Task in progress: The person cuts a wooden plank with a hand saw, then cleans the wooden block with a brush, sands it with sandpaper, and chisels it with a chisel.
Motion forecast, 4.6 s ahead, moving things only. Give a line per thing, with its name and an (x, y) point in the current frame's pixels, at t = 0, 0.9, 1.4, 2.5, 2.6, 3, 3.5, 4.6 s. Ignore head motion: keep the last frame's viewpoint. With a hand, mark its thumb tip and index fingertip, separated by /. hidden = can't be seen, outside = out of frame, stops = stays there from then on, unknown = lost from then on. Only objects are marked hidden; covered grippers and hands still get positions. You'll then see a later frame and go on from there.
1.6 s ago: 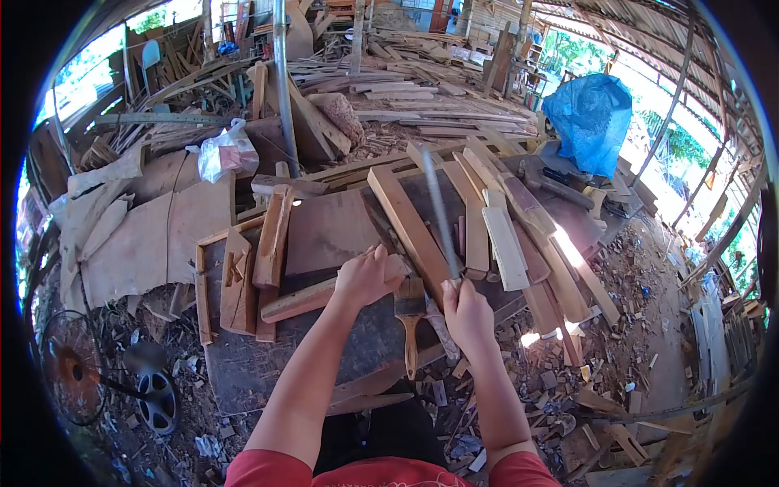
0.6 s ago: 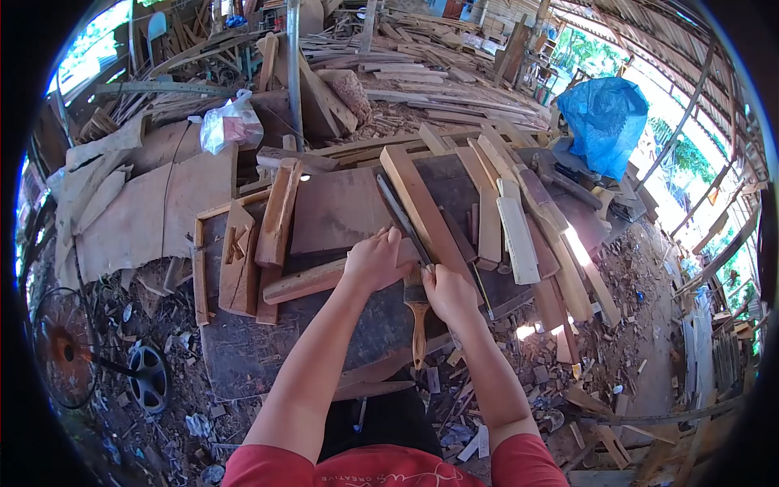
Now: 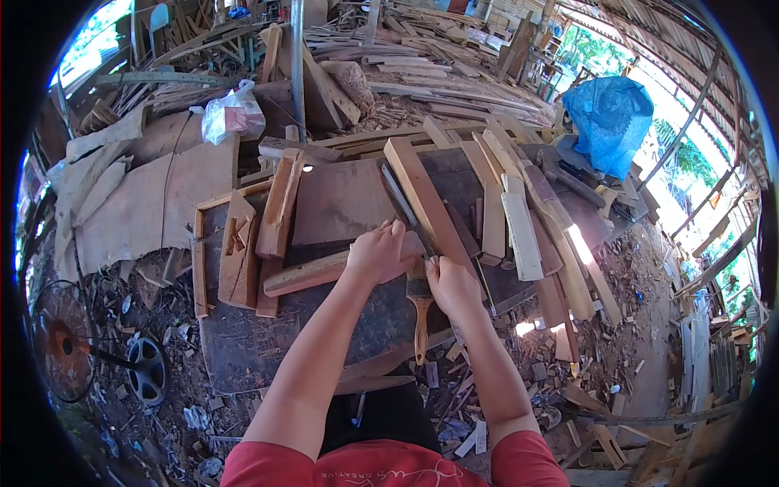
narrow hand saw: (409, 214) (408, 219) (409, 215) (411, 221) (412, 220) (407, 214) (407, 216) (422, 243)
right hand: (432, 263)/(439, 272) (432, 270)/(441, 278) (429, 265)/(439, 274) (434, 271)/(442, 280) (435, 270)/(442, 280) (430, 263)/(439, 272) (430, 266)/(439, 274) (443, 293)/(455, 303)

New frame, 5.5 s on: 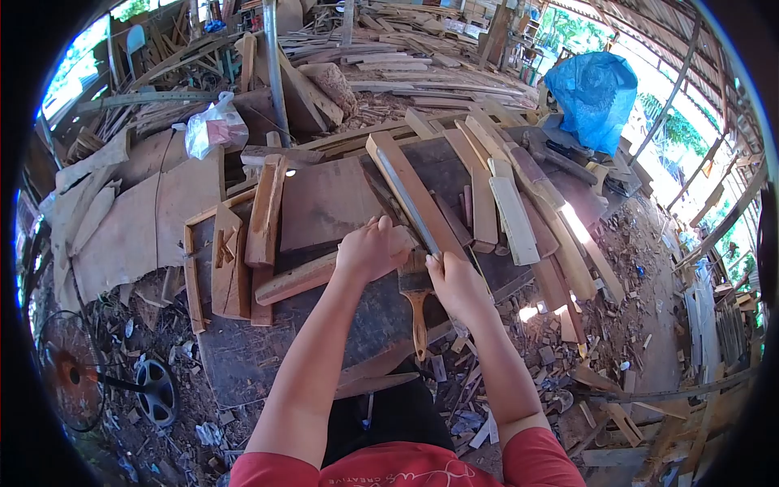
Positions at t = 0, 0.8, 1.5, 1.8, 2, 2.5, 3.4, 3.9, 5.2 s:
narrow hand saw: (410, 205) (390, 204) (390, 206) (390, 206) (388, 205) (388, 206) (390, 208) (405, 226) (410, 232)
right hand: (433, 259)/(443, 273) (416, 253)/(425, 262) (417, 250)/(429, 259) (418, 250)/(429, 260) (416, 250)/(429, 260) (416, 248)/(427, 258) (415, 250)/(425, 260) (429, 270)/(439, 280) (433, 282)/(442, 293)

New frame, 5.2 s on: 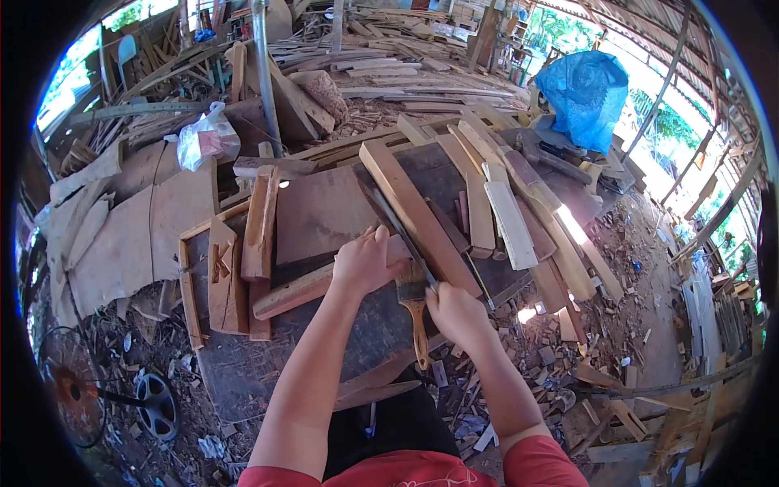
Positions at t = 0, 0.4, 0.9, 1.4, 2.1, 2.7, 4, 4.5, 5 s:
narrow hand saw: (407, 241) (392, 216) (435, 291) (389, 218) (427, 275) (405, 238) (461, 311) (501, 318) (520, 308)
small pale wood slat: (396, 250) (395, 248) (395, 249) (396, 249) (396, 249) (393, 246) (393, 242) (427, 224) (460, 193)
left hand: (401, 263)/(380, 232) (401, 263)/(378, 241) (400, 265)/(376, 242) (400, 262)/(376, 242) (399, 261)/(376, 241) (399, 261)/(376, 240) (400, 261)/(375, 239) (433, 245)/(422, 214) (460, 211)/(466, 185)
right hand: (432, 291)/(442, 301) (414, 263)/(424, 275) (464, 351)/(476, 355) (415, 264)/(425, 273) (458, 331)/(472, 338) (431, 291)/(441, 296) (498, 374)/(510, 379) (517, 376)/(525, 385) (532, 364)/(540, 373)

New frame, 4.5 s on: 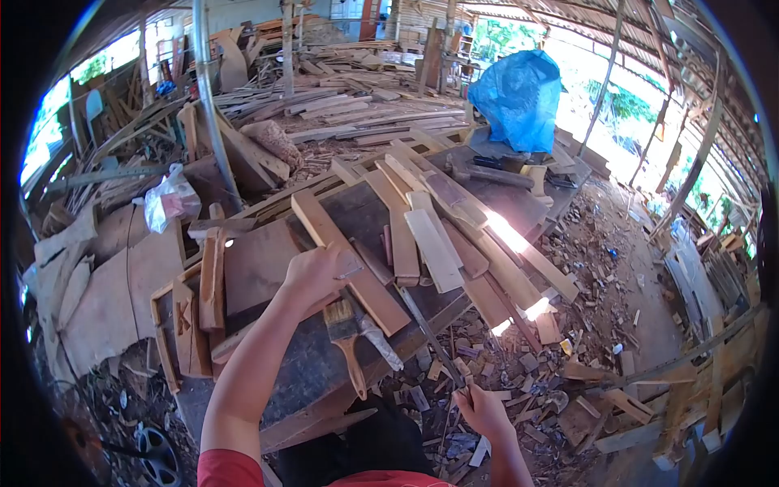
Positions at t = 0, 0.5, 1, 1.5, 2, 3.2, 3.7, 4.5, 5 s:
narrow hand saw: (432, 341) (455, 328) (472, 284) (433, 222) hidden hidden hidden hidden hidden
small pale wood slat: (343, 264) (381, 229) (370, 235) stops
flat sandpaper block: (443, 187) (443, 187) (443, 187) (443, 187) (442, 189) (322, 298) (291, 304) (355, 277) (392, 288)
left hand: (346, 283)/(334, 256) (381, 245)/(384, 219) (209, 329)/(341, 316) unknown
right hand: (456, 395)/(471, 402) (474, 381)/(486, 388) (481, 327)/(494, 334) (443, 241)/(460, 245) (440, 206)/(452, 198) (316, 303)/(321, 299) (282, 317)/(270, 303) (336, 296)/(345, 273) (367, 315)/(389, 279)

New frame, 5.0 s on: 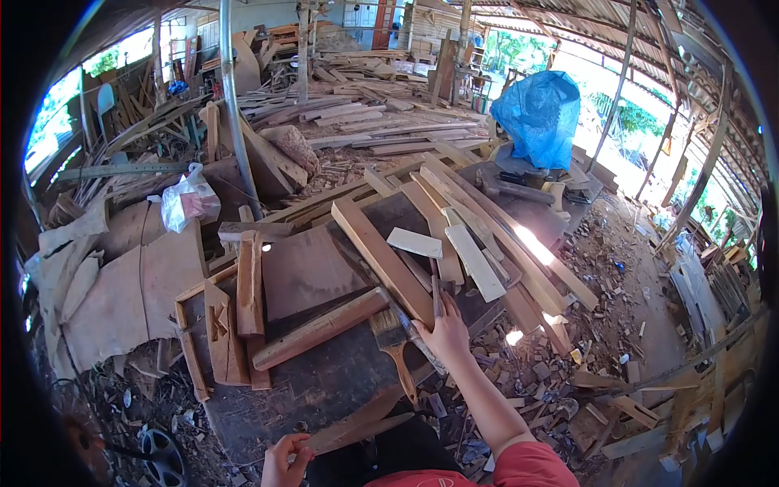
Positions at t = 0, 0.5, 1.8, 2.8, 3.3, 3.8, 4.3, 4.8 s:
flat sandpaper block: (436, 296) (442, 308) (269, 345) (226, 399) (264, 368) (297, 349) (265, 372) (234, 427)
long tapered wooden block: (382, 258) (394, 264) (185, 374) (216, 433) (222, 436) (226, 438) (236, 448) (239, 444)
left hand: (305, 446)/(304, 434) (320, 406)/(326, 401) (124, 428)/(121, 372) outside/(169, 430) outside/(186, 443) outside/(197, 443) outside/(216, 451) outside/(220, 449)
right hand: (417, 322)/(439, 288) (428, 307)/(431, 308) (291, 343)/(284, 327) (256, 396)/(241, 372) (291, 366)/(286, 349) (305, 352)/(306, 334) (294, 371)/(287, 354) (280, 407)/(259, 384)

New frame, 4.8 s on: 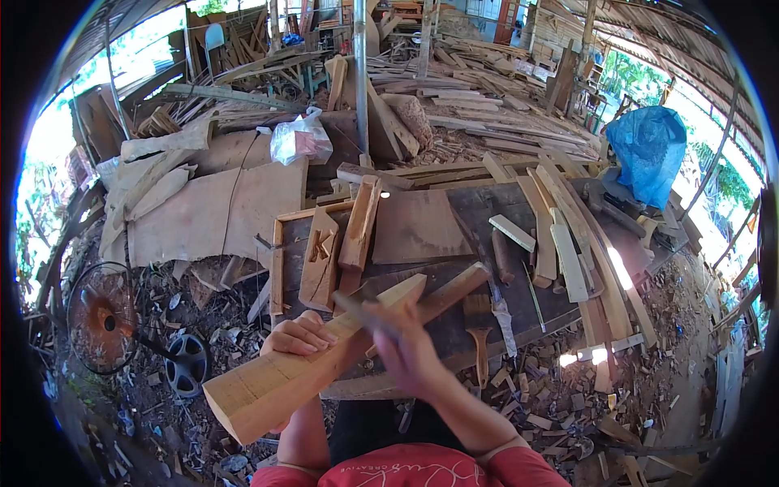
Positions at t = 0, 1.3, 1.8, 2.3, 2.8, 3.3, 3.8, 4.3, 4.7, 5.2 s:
flat sandpaper block: (366, 317) (371, 324) (390, 273) (371, 279) (392, 270) (414, 262) (422, 257) (414, 258) (390, 280) (397, 296)
long tapered wooden block: (314, 357) (320, 360) (299, 328) (291, 331) (313, 328) (317, 328) (307, 318) (307, 328) (319, 339) (338, 353)
left hand: (281, 435)/(307, 349) (290, 430)/(318, 356) (244, 386)/(278, 293) (185, 367)/(207, 342) (198, 370)/(218, 349) (202, 368)/(220, 349) (195, 357)/(210, 339) (195, 365)/(213, 344) (217, 392)/(238, 367) (248, 427)/(270, 397)
right hand: (384, 326)/(370, 300) (395, 330)/(381, 307) (381, 324)/(388, 269) (361, 317)/(370, 268) (395, 299)/(395, 277) (407, 292)/(405, 277) (416, 270)/(418, 264) (418, 268)/(416, 265) (402, 291)/(395, 280) (409, 310)/(402, 299)

